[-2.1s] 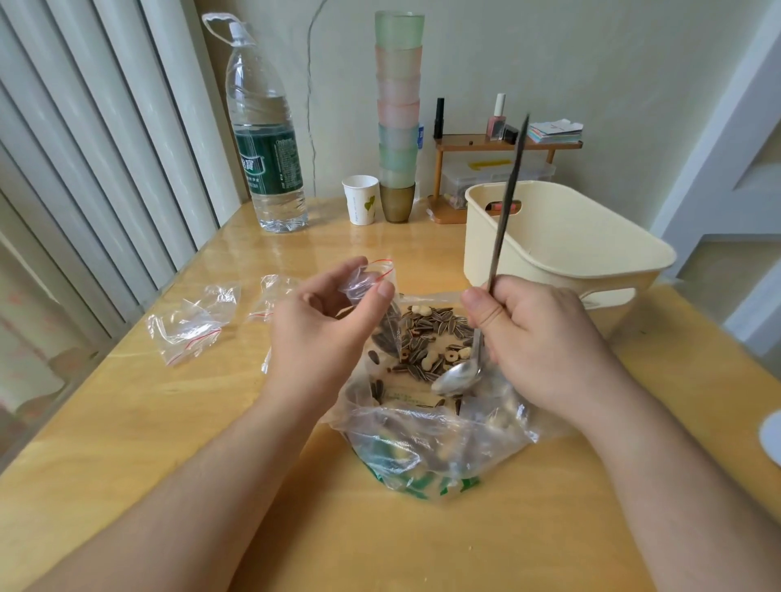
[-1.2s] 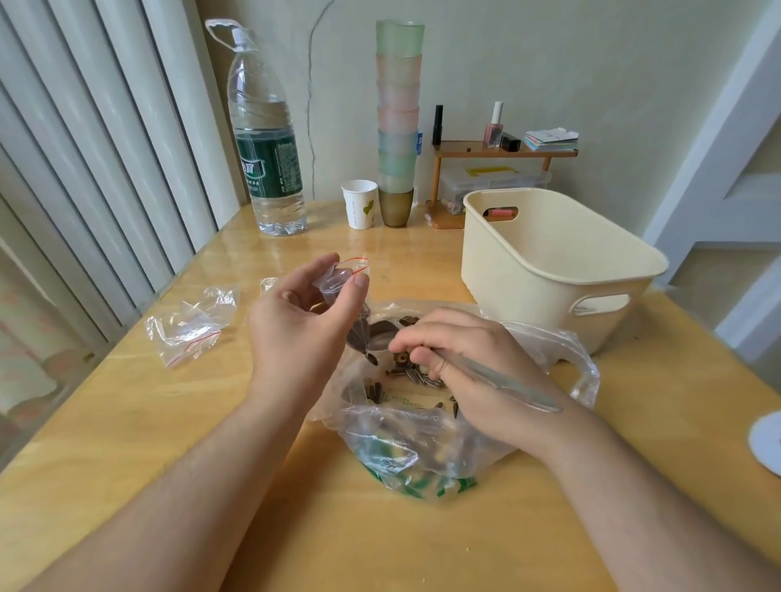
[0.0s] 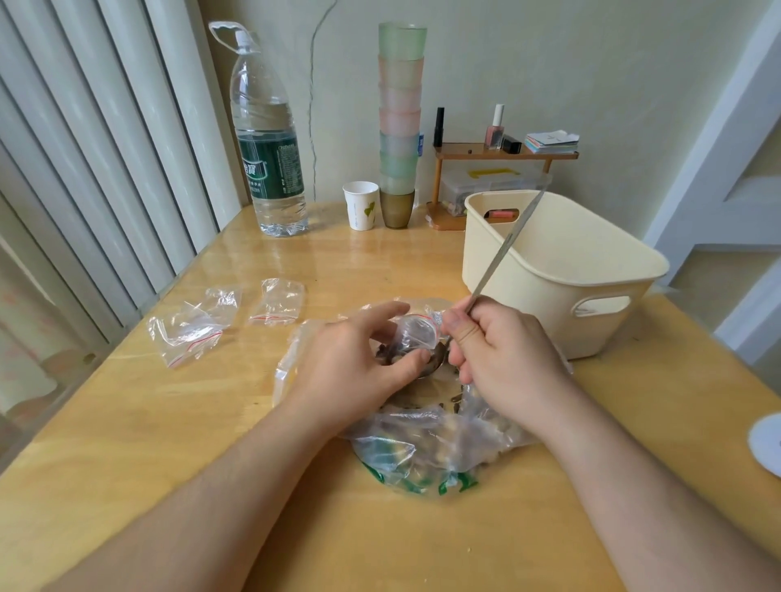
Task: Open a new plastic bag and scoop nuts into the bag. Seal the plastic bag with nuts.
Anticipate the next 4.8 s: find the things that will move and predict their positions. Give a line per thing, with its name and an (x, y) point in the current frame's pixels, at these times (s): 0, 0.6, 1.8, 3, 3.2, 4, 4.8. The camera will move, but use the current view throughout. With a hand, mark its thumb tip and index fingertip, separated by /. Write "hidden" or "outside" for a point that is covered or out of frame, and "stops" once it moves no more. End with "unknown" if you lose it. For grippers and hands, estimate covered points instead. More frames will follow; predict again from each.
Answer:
metal ladle: (478, 293) (475, 314) (535, 309) (460, 456) stops
small zip bag with nuts: (412, 339) (360, 313) (397, 330) (380, 341) (393, 341) (420, 327) (412, 334)
left hand: (427, 347)/(407, 295) (364, 291)/(356, 273) (421, 335)/(395, 283) (406, 307)/(374, 305) (417, 303)/(396, 311) (407, 299)/(406, 301) (384, 289)/(389, 297)
right hand: (450, 306)/(451, 336) (445, 315)/(427, 328) (474, 283)/(455, 296) (431, 326)/(419, 297) (410, 322)/(411, 310) (436, 302)/(440, 290) (421, 317)/(430, 308)

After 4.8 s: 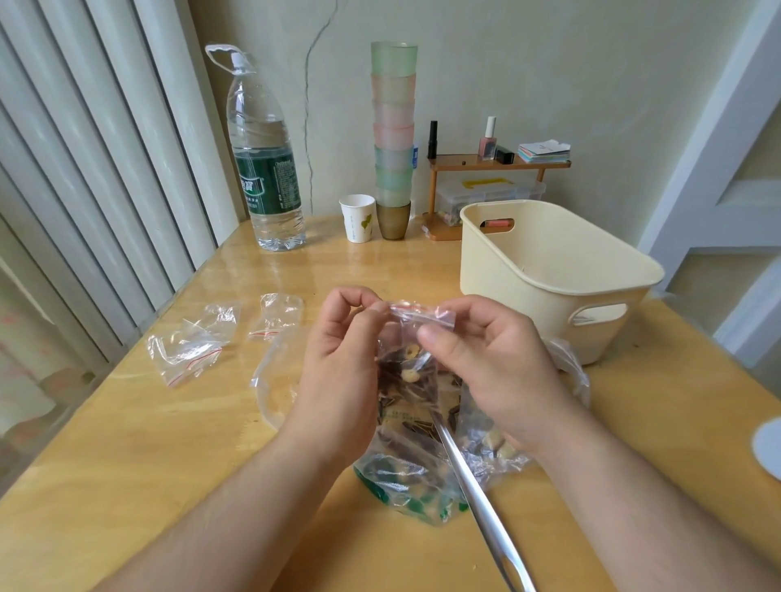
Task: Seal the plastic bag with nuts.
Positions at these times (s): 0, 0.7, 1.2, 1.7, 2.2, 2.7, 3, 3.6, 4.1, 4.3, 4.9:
small zip bag with nuts: (411, 348) (417, 341) (411, 342) (416, 342) (422, 344) (426, 345) (427, 348) (424, 349) (428, 353) stops
left hand: (382, 304)/(386, 312) (390, 306)/(387, 310) (405, 317)/(410, 320) (399, 316)/(406, 322) (404, 321)/(410, 321) (408, 321)/(416, 322) (413, 322)/(419, 322) (411, 322)/(414, 321) (415, 325)/(419, 325) stops
right hand: (419, 331)/(428, 321) (438, 317)/(438, 314) (441, 318)/(439, 311) (437, 320)/(440, 310) (434, 317)/(438, 308) (434, 317)/(433, 306) (429, 319)/(433, 307) (429, 322)/(434, 305) (431, 320)/(436, 311) (429, 321)/(438, 318) (430, 325)/(427, 315)

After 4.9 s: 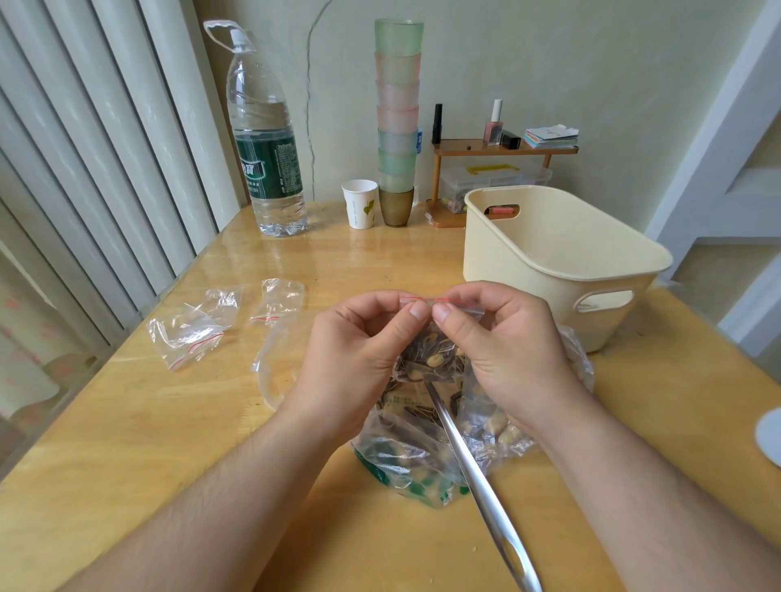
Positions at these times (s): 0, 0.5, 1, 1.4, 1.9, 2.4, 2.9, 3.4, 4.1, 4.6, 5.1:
small zip bag with nuts: (431, 341) (429, 339) (431, 340) (431, 342) (429, 337) (430, 343) (429, 339) (428, 340) (425, 336) (429, 325) (431, 301)
left hand: (421, 310)/(423, 308) (419, 307)/(424, 306) (421, 312)/(420, 308) (422, 312)/(422, 312) (412, 305)/(414, 306) (422, 310)/(425, 313) (417, 305)/(422, 307) (416, 308)/(419, 308) (407, 290)/(420, 303) (449, 366)/(440, 310) (427, 330)/(425, 296)
right hand: (433, 309)/(431, 299) (433, 305)/(432, 295) (434, 306)/(430, 302) (434, 309)/(432, 304) (435, 306)/(436, 301) (429, 311)/(432, 311) (430, 309)/(433, 312) (429, 306)/(443, 310) (443, 298)/(449, 306) (458, 290)/(463, 295) (470, 279)/(471, 290)

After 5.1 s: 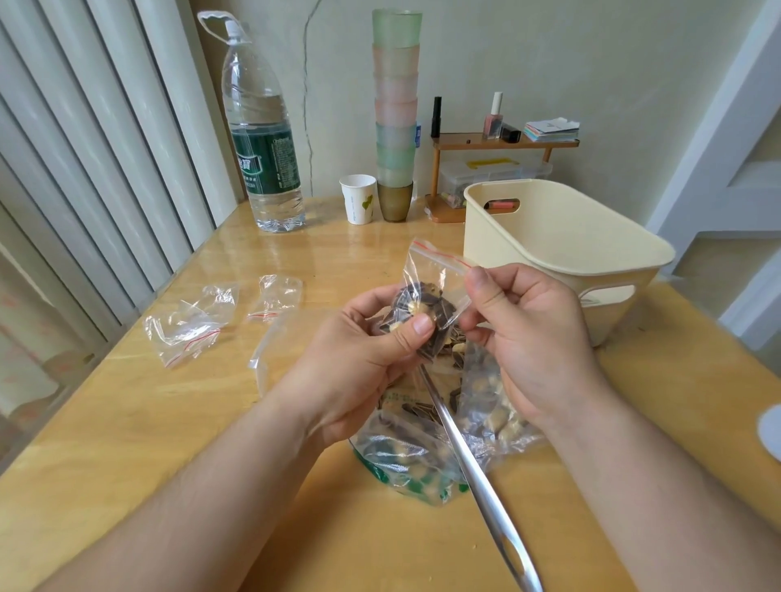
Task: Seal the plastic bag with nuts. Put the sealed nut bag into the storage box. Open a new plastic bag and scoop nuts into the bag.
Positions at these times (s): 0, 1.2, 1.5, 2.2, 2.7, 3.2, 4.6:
metal ladle: (467, 461) (467, 461) (467, 461) (467, 461) (467, 461) (467, 461) (449, 343)
small zip bag with nuts: (430, 297) (435, 287) (506, 189) (547, 257) (531, 270) hidden hidden
large plastic bag of nuts: (427, 417) (427, 417) (427, 417) (427, 417) (427, 417) (427, 417) (398, 355)
left hand: (426, 327)/(423, 291) (454, 333)/(425, 301) (493, 181)/(470, 211) (529, 260)/(517, 255) (525, 257)/(504, 259) (492, 229)/(465, 244) (303, 268)/(342, 263)
right hand: (469, 274)/(470, 285) (441, 294)/(424, 293) (503, 189)/(482, 188) (570, 259)/(563, 248) (566, 275)/(539, 277) (513, 274)/(491, 273) (445, 344)/(461, 361)

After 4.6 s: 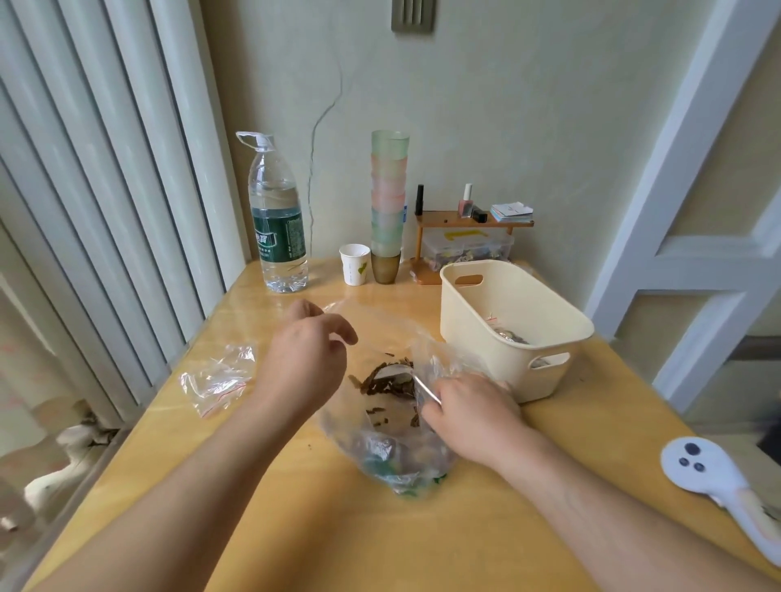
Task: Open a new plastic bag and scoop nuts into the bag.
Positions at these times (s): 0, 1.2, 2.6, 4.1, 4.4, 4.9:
metal ladle: (434, 397) (462, 354) (461, 362) (479, 369) stops
large plastic bag of nuts: (390, 403) (398, 398) (410, 408) (410, 405) (412, 407) (410, 413)
left hand: (325, 340)/(354, 335) (378, 292)/(380, 295) (395, 346)/(422, 333) (390, 335)/(393, 330) (417, 355)/(410, 331) (382, 367)/(418, 363)
right hand: (431, 397)/(443, 410) (482, 360)/(471, 348) (481, 395)/(456, 369) (484, 387)/(466, 355) (484, 390)/(467, 357) (487, 398)/(469, 367)

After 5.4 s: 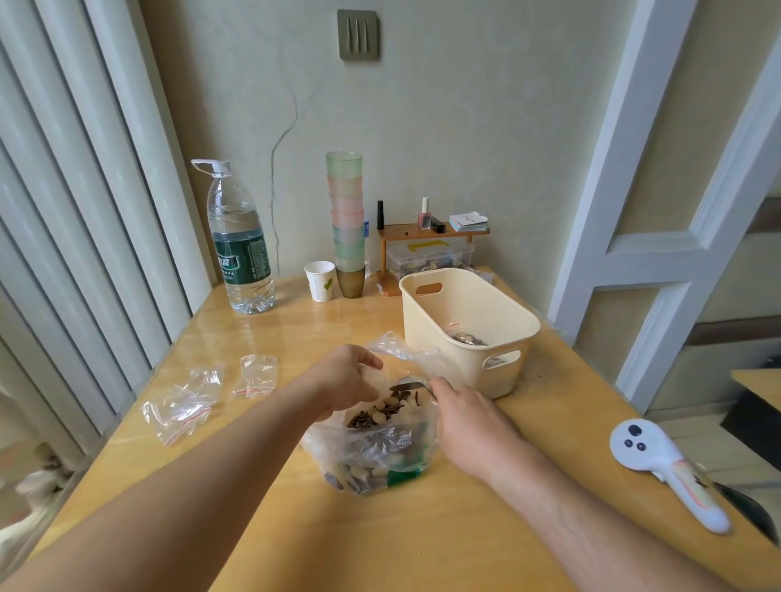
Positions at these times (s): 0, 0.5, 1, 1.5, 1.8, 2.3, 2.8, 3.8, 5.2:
metal ladle: (433, 393) (432, 396) (431, 397) (426, 406) (425, 405) (427, 436) (418, 397) (417, 398) hidden
large plastic bag of nuts: (378, 424) (376, 425) (375, 424) (386, 424) (383, 417) (400, 430) (362, 410) (376, 410) (358, 421)
small empty zip bag: (255, 376) (255, 376) (255, 376) (255, 376) (255, 376) (255, 376) (255, 376) (255, 376) (354, 367)
left hand: (371, 398)/(378, 370) (355, 386)/(387, 364) (351, 378)/(382, 383) (387, 387)/(422, 394) (375, 387)/(386, 370) (374, 484)/(393, 394) (303, 342)/(313, 340) (356, 410)/(371, 408) (361, 380)/(357, 372)
right hand: (450, 411)/(432, 393) (437, 401)/(422, 387) (448, 409)/(429, 399) (434, 410)/(407, 390) (428, 410)/(410, 387) (428, 441)/(409, 423) (416, 395)/(396, 376) (406, 394)/(394, 376) (353, 376)/(348, 376)

